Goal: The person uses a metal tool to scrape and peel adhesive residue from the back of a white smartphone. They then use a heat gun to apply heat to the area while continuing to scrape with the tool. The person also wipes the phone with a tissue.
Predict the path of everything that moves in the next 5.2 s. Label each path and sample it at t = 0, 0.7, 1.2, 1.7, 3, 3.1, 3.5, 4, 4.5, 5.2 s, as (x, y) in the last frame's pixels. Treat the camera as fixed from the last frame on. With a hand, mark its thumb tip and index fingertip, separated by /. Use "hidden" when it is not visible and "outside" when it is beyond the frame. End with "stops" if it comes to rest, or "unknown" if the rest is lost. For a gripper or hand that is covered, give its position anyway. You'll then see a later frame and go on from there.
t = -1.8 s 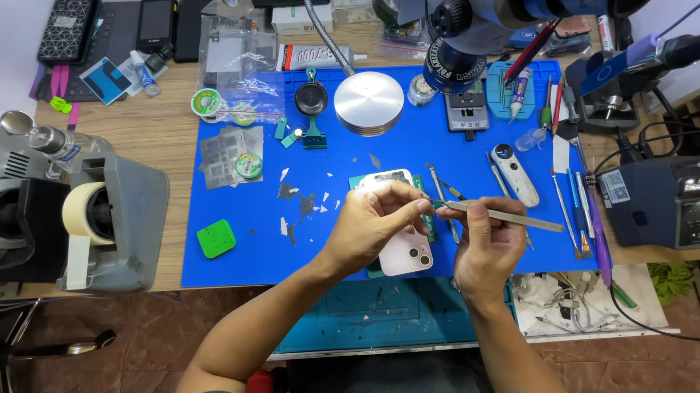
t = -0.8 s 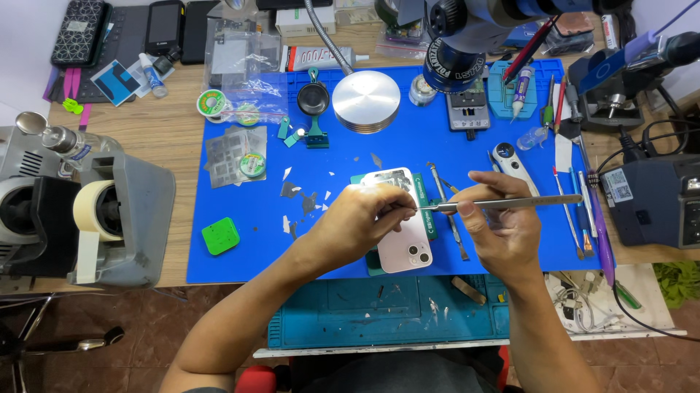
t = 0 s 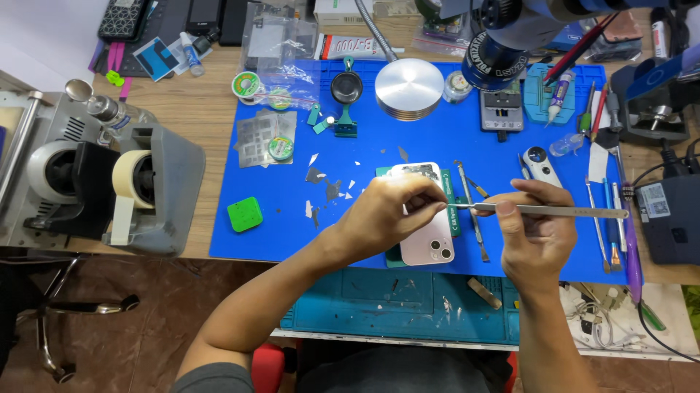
flat metal tweezers: (541, 210) (520, 220) (514, 207) (506, 201) (498, 187) (497, 187) (499, 189) (503, 190) (503, 193) (511, 196)
left hand: (442, 208)/(444, 205) (417, 196)/(418, 191) (397, 198)/(409, 195) (405, 199)/(416, 194) (408, 199)/(423, 196) stops
right hand: (502, 202)/(519, 185) (492, 206)/(496, 208) (488, 196)/(491, 197) (481, 190)/(485, 190) (476, 183)/(478, 181) (475, 181)/(477, 180) (478, 183)/(478, 182) (479, 183)/(482, 182) (477, 186)/(481, 185) (484, 189)/(486, 187)

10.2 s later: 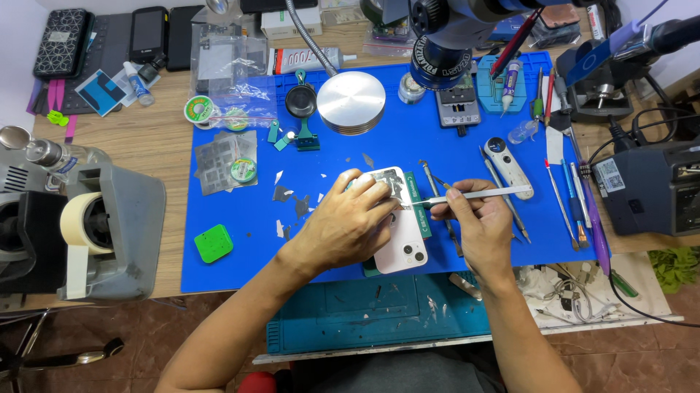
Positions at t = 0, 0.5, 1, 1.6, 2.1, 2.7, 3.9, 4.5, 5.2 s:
flat metal tweezers: (470, 195) (472, 190) (444, 195) (412, 200) (408, 187) (426, 195) (442, 190) (457, 191) (470, 188)
left hand: (389, 218)/(392, 207) (398, 203)/(396, 201) (390, 209)/(391, 205) (391, 210)/(388, 207) (390, 201)/(391, 198) stops
right hand: (451, 190)/(453, 187) (449, 185)/(453, 182) (456, 193)/(441, 189) (408, 207)/(410, 202) (405, 195)/(411, 193) (406, 197)/(411, 180) (422, 187)/(417, 187) (449, 191)/(448, 193) (474, 194)/(471, 196)

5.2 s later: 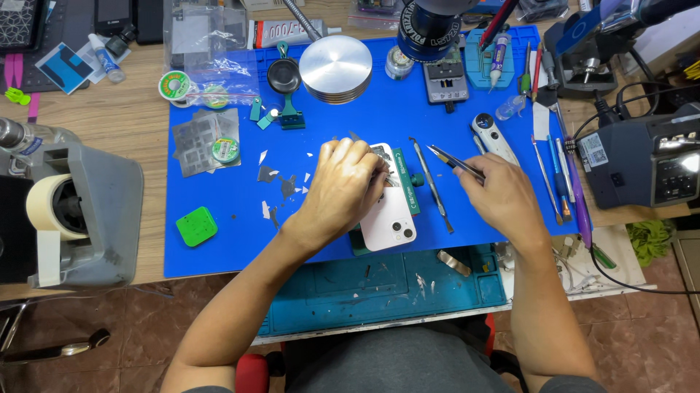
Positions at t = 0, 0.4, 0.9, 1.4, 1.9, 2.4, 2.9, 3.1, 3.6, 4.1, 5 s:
flat metal tweezers: (459, 164) (419, 187) (409, 190) (407, 186) (408, 182) (406, 182) (403, 179) (403, 179) (406, 184) (402, 187) (398, 204)
left hand: (382, 174)/(379, 171) (381, 174)/(378, 171) (382, 173)/(377, 170) (381, 176)/(378, 171) (376, 175)/(378, 173) (356, 179)/(357, 178) (367, 178)/(361, 177) (368, 176)/(360, 177) (366, 183)/(366, 182) (363, 194)/(367, 182) (346, 185)/(359, 173)
right hand: (462, 169)/(460, 172) (400, 173)/(394, 166) (395, 177)/(389, 170) (395, 171)/(392, 169) (396, 170)/(394, 168) (395, 168)/(392, 167) (391, 164)/(389, 164) (390, 164)/(387, 166) (396, 166)/(392, 169) (401, 166)/(393, 166) (387, 185)/(380, 179)

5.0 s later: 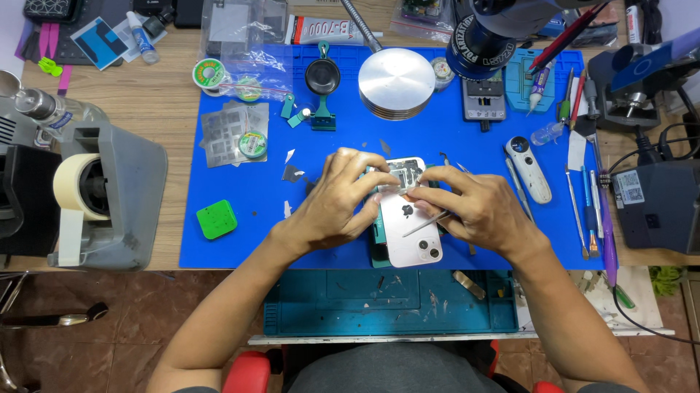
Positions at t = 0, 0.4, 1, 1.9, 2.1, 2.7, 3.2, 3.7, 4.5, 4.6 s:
flat metal tweezers: (430, 222) (437, 219) (509, 202) (474, 191) (474, 173) (413, 183) (455, 165) (505, 187) (499, 183) (499, 183)
double-ended metal scraper tool: (458, 204) (458, 204) (458, 204) (458, 204) (458, 204) (458, 204) (458, 204) (458, 204) (596, 224) (558, 240)
left hand: (378, 196)/(393, 185) (390, 201)/(395, 193) (362, 157)/(361, 145) (290, 201)/(289, 187) (292, 199)/(291, 186) (289, 199)/(290, 186) (292, 198)/(292, 188) (297, 196)/(317, 209) (341, 178)/(350, 168) (361, 171)/(368, 159)
right hand: (421, 201)/(414, 194) (430, 198)/(423, 193) (492, 204)/(496, 198) (477, 197)/(491, 195) (460, 184)/(467, 182) (417, 192)/(419, 185) (447, 173)/(441, 165) (504, 192)/(517, 182) (522, 199)/(523, 191) (506, 200)/(506, 197)

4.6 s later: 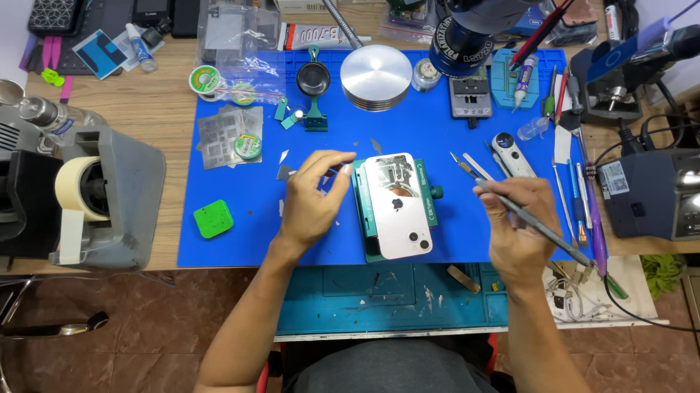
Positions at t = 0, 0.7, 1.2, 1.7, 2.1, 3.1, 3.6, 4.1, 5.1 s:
double-ended metal scraper tool: (533, 222) (423, 208) (401, 226) (394, 230) (394, 229) (486, 165) (454, 185) (429, 201) hidden
left hand: (349, 167)/(356, 155) (358, 157)/(367, 151) (359, 156)/(367, 154) (359, 157)/(367, 155) (360, 160)/(368, 155) (363, 156)/(363, 164) (368, 160)/(364, 162) (368, 161)/(373, 158) (369, 162)/(373, 157)
right hand: (487, 189)/(487, 186) (394, 192)/(395, 185) (379, 201)/(375, 196) (370, 203)/(366, 195) (372, 201)/(368, 195) (471, 189)/(449, 136) (435, 183)/(414, 156) (450, 222)/(399, 187) (435, 209)/(397, 184)

